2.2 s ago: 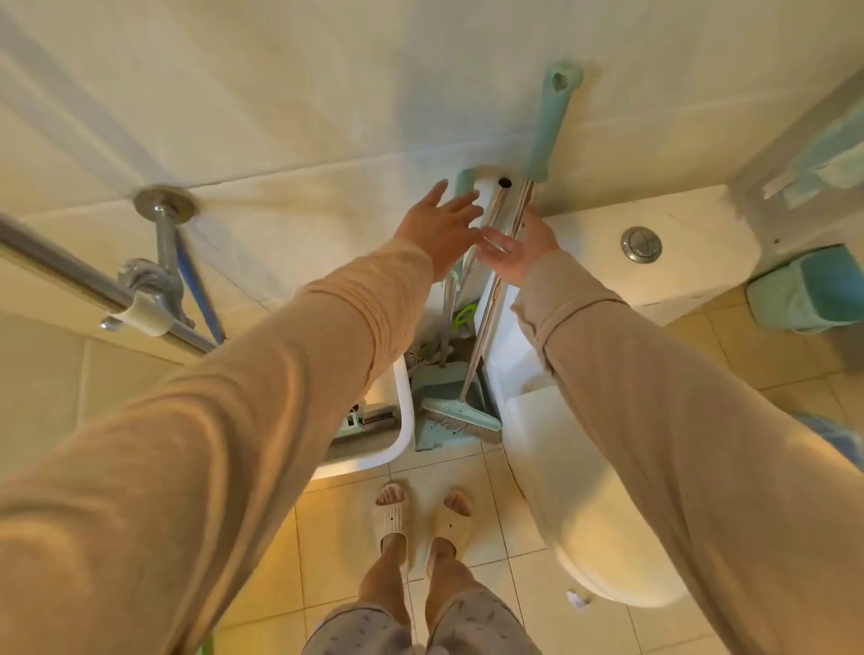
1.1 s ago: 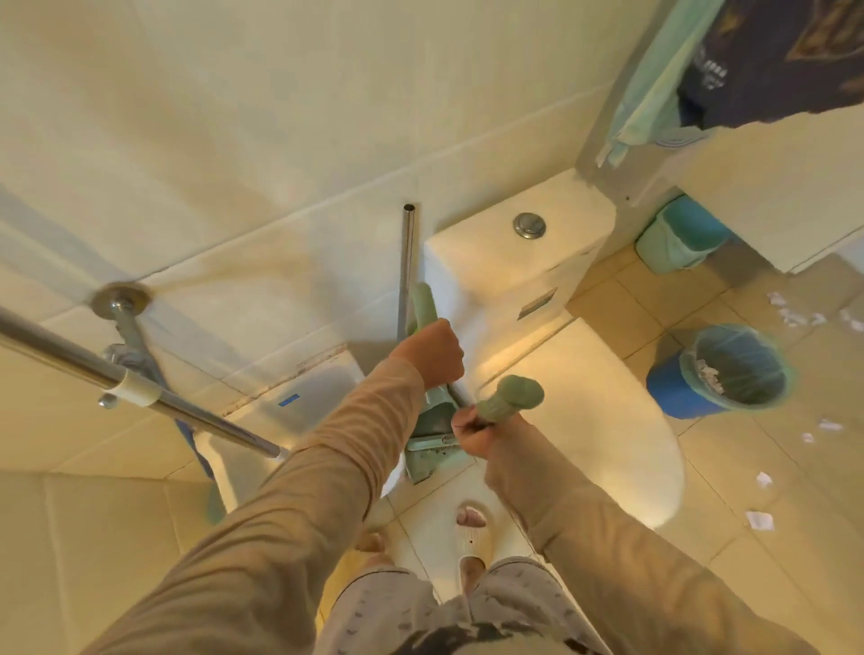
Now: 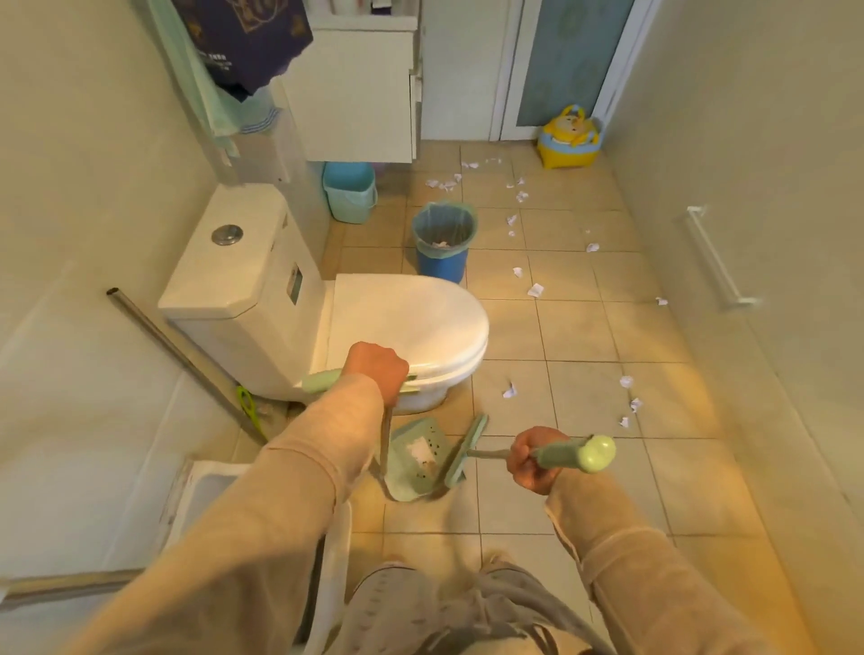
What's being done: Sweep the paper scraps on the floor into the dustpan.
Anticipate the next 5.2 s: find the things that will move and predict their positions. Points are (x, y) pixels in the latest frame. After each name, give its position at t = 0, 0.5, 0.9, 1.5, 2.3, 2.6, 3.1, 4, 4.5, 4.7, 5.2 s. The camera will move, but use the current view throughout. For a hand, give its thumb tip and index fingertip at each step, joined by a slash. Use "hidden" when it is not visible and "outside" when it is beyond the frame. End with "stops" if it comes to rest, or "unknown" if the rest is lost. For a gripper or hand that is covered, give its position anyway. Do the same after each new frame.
green broom with metal pole: (510, 454) (585, 499) (633, 519) (704, 513) (650, 529) (622, 527) (650, 505) (658, 395) (683, 423) (682, 429) (644, 459)
green long-handled dustpan: (412, 456) (519, 466) (542, 465) (559, 458) (543, 455) (542, 454) (537, 444) (552, 427) (554, 430) (551, 429) (536, 439)
crumpled white paper scrap: hidden (604, 485) (604, 485) (604, 485) (576, 466) (582, 431) stops
crumpled white paper scrap: (509, 392) (509, 392) (509, 392) (509, 392) (509, 392) (509, 392) (509, 392) (509, 392) (495, 435) hidden hidden
left hand: (390, 385)/(384, 376) (487, 411)/(478, 403) (514, 402)/(502, 388) (547, 396)/(545, 388) (533, 394)/(532, 396) (536, 395)/(537, 397) (516, 384)/(516, 386) (511, 404)/(501, 406) (507, 400)/(496, 398) (506, 395)/(494, 390) (496, 396)/(488, 393)
right hand: (519, 450)/(528, 445) (579, 514)/(586, 508) (637, 546)/(645, 536) (706, 552)/(710, 545) (656, 560)/(665, 556) (617, 564)/(620, 554) (651, 534)/(661, 526) (668, 414)/(669, 405) (706, 444)/(707, 438) (700, 454)/(705, 448) (653, 481)/(659, 472)

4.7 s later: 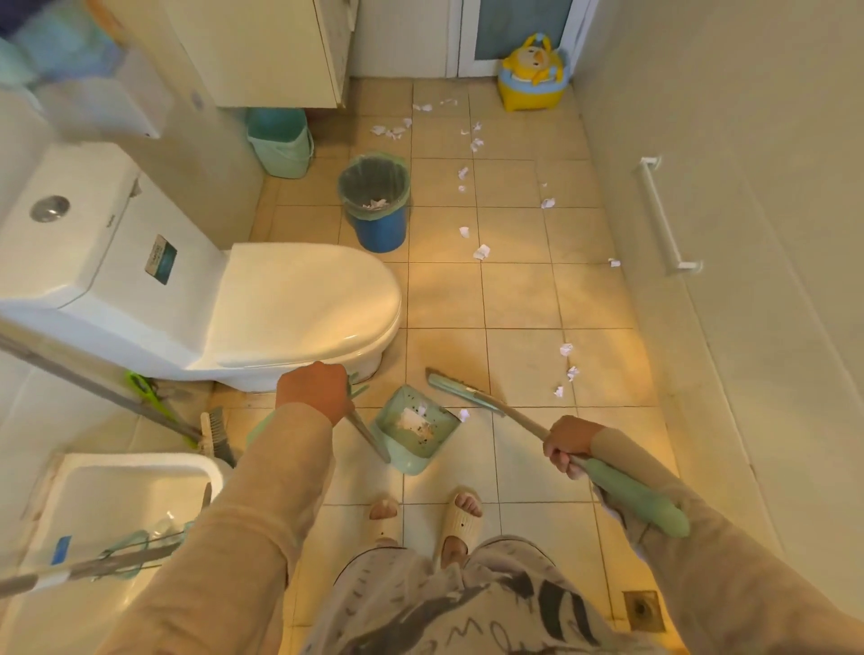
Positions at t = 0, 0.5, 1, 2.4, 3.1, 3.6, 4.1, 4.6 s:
green broom with metal pole: (537, 431) (492, 464) (506, 482) (680, 403) (700, 381) (667, 361) (691, 379) (647, 401)
green long-handled dustpan: (409, 428) (385, 440) (384, 437) (586, 356) (575, 330) (563, 312) (558, 313) (552, 315)
crumpled white paper scrap: (463, 415) (463, 415) (418, 418) (582, 359) hidden hidden hidden hidden
crumpled white paper scrap: (566, 348) (566, 348) (566, 348) (566, 348) (566, 348) (566, 348) (579, 297) hidden
left hand: (344, 398)/(333, 392) (332, 400)/(328, 395) (362, 382)/(359, 368) (556, 309)/(547, 305) (545, 280)/(532, 270) (535, 273)/(521, 268) (535, 266)/(528, 262) (535, 259)/(532, 256)
right hand: (553, 458)/(553, 453) (500, 486)/(500, 481) (510, 511)/(510, 509) (674, 417)/(671, 417) (702, 405)/(709, 398) (656, 377)/(660, 369) (697, 407)/(705, 401) (658, 421)/(648, 418)

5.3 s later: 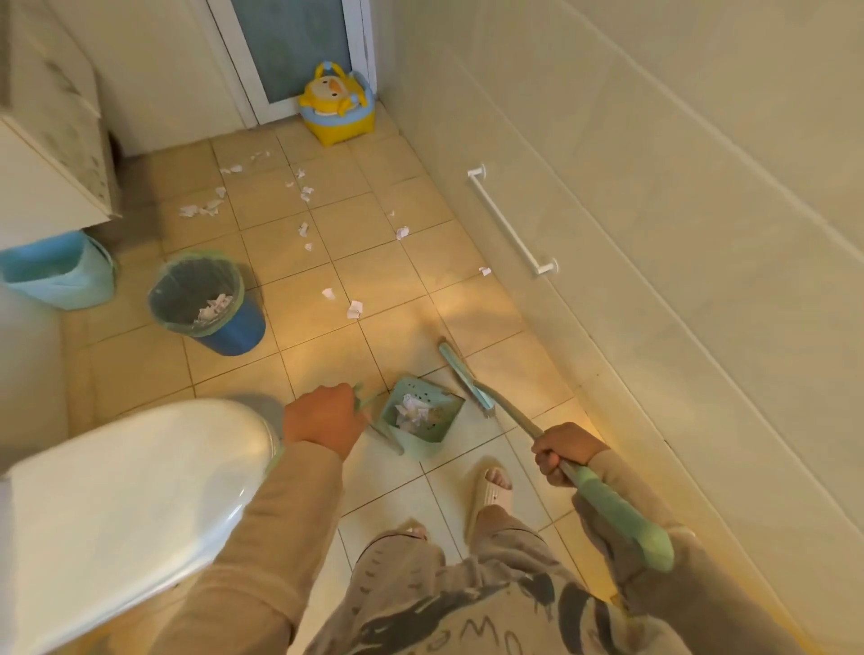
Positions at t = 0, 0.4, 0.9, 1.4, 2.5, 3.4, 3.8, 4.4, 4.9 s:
green broom with metal pole: (532, 429) (537, 336) (488, 249) (422, 207) (420, 199) (479, 193) (502, 175) (495, 172) (474, 183)
green long-handled dustpan: (414, 417) (425, 341) (385, 282) (345, 262) (345, 254) (395, 199) (422, 165) (413, 155) (405, 156)
crumpled white paper scrap: (355, 309) (355, 309) (355, 309) (355, 309) (360, 251) hidden hidden hidden hidden
crumpled white paper scrap: (485, 271) (485, 271) (485, 271) (485, 271) (485, 271) (485, 271) (485, 271) (464, 228) (432, 158)
left hand: (362, 402)/(342, 401) (365, 343)/(342, 345) (337, 292)/(314, 299) (301, 260)/(279, 265) (298, 259)/(281, 266) (346, 179)/(329, 177) (382, 138)/(373, 138) (386, 130)/(380, 129) (382, 129)/(378, 130)
right hand: (540, 456)/(544, 449) (553, 362)/(554, 351) (506, 265)/(505, 257) (436, 220)/(434, 214) (438, 202)/(435, 192) (486, 214)/(489, 198) (503, 193)/(504, 182) (506, 189)/(509, 175) (478, 200)/(475, 191)

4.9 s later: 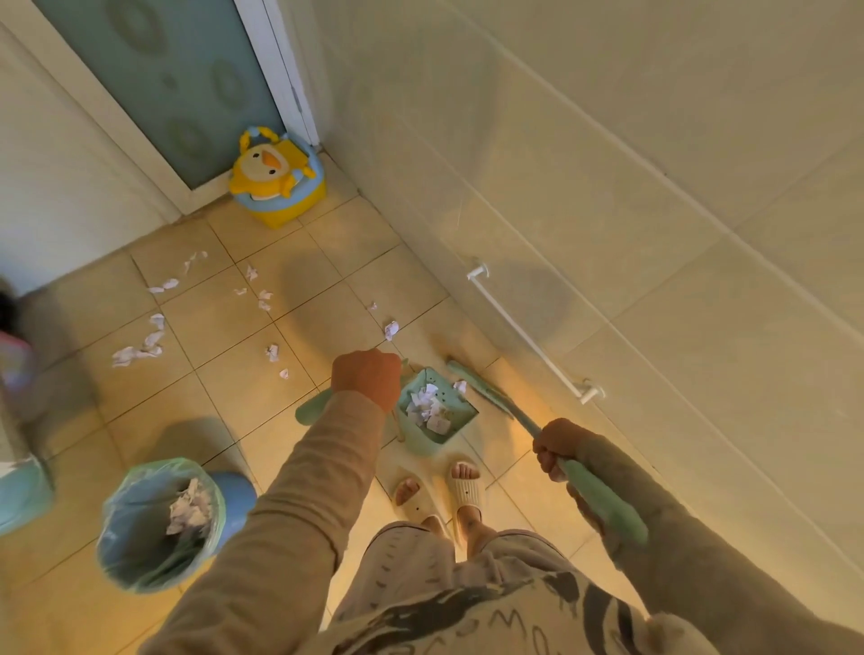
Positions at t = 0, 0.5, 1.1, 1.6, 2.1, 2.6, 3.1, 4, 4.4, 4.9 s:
green broom with metal pole: (533, 429) (533, 403) (480, 307) (445, 248) (452, 261) (432, 281) (381, 273) (287, 217) (299, 234) (318, 227)
green long-handled dustpan: (428, 411) (411, 411) (379, 352) (377, 331) (366, 343) (354, 353) (305, 359) (279, 309) (271, 312) (265, 319)
crumpled white paper scrap: (273, 352) (273, 352) (273, 352) (273, 352) (273, 352) (273, 352) (273, 352) (273, 352) (292, 374) hidden
left hand: (386, 376)/(378, 371) (361, 390)/(342, 382) (317, 360)/(295, 365) (323, 347)/(308, 351) (316, 345)/(306, 348) (301, 370)/(283, 377) (268, 387)/(248, 400) (249, 351)/(238, 374) (243, 344)/(237, 358) (233, 347)/(220, 365)
right hand: (544, 455)/(543, 454) (548, 427)/(549, 425) (500, 325)/(499, 316) (452, 252)/(447, 250) (470, 255)/(472, 244) (454, 290)/(452, 281) (398, 282)/(393, 272) (300, 213)/(291, 202) (320, 225)/(319, 233) (341, 222)/(334, 213)

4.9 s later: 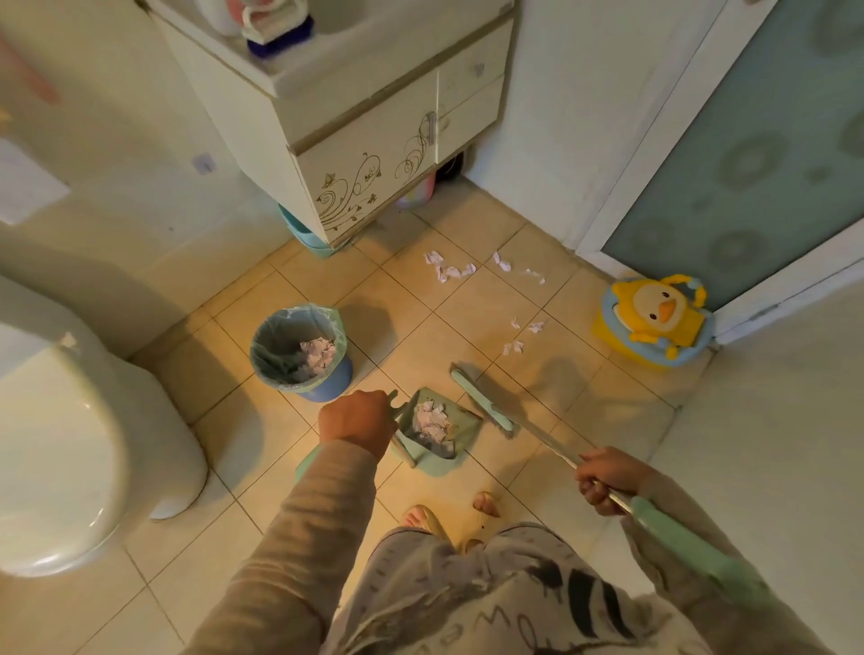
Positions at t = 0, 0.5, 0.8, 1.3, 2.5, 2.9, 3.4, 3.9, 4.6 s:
green broom with metal pole: (560, 452) (604, 423) (644, 378) (644, 325) (626, 315) (647, 341) (613, 334) (647, 363) (682, 312)
green long-handled dustpan: (432, 431) (485, 387) (527, 355) (542, 327) (533, 310) (530, 310) (531, 311) (520, 314) (560, 279)
left hand: (393, 413)/(376, 403) (448, 361)/(431, 348) (484, 331)/(467, 322) (504, 303)/(489, 296) (503, 292)/(491, 293) (501, 288)/(491, 287) (502, 289)/(490, 288) (488, 286)/(477, 283) (525, 263)/(509, 258)
right hand: (579, 478)/(582, 475) (612, 453)/(612, 448) (650, 401)/(653, 396) (650, 345)/(649, 346) (629, 333)/(635, 331) (666, 356)/(663, 348) (615, 351)/(620, 345) (664, 383)/(663, 375) (693, 334)/(703, 323)

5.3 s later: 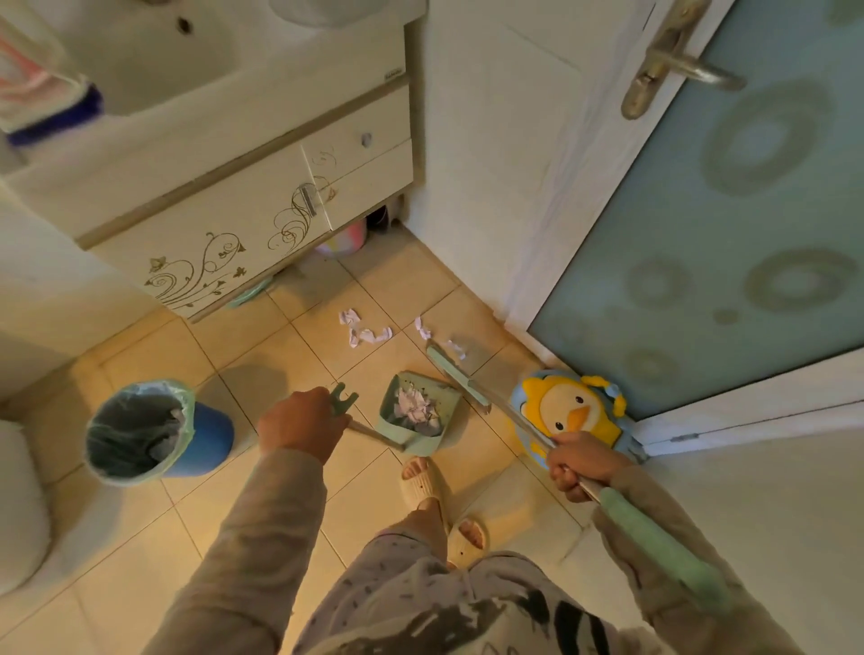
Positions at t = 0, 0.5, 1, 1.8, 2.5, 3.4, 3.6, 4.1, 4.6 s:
green broom with metal pole: (537, 435) (538, 356) (538, 332) (510, 284) (528, 308) (492, 298) (469, 274) (433, 293) (446, 287)
green long-handled dustpan: (413, 412) (413, 359) (428, 342) (416, 348) (407, 351) (395, 353) (380, 353) (345, 357) (329, 364)
cluster of white paper scraps: (362, 331) (362, 331) (362, 331) (362, 331) (362, 331) (362, 331) (362, 331) (362, 331) (322, 300)
left hand: (348, 405)/(329, 405) (367, 345)/(352, 341) (379, 330)/(365, 327) (366, 352)/(351, 357) (354, 347)/(338, 347) (336, 353)/(317, 355) (319, 364)/(302, 370) (286, 372)/(267, 376) (272, 372)/(255, 376)
right hand: (550, 463)/(552, 458) (552, 380)/(553, 377) (549, 351)/(550, 346) (528, 297)/(529, 291) (550, 318)/(546, 311) (517, 309)/(516, 300) (487, 281)/(483, 278) (449, 300)/(445, 301) (465, 287)/(456, 296)

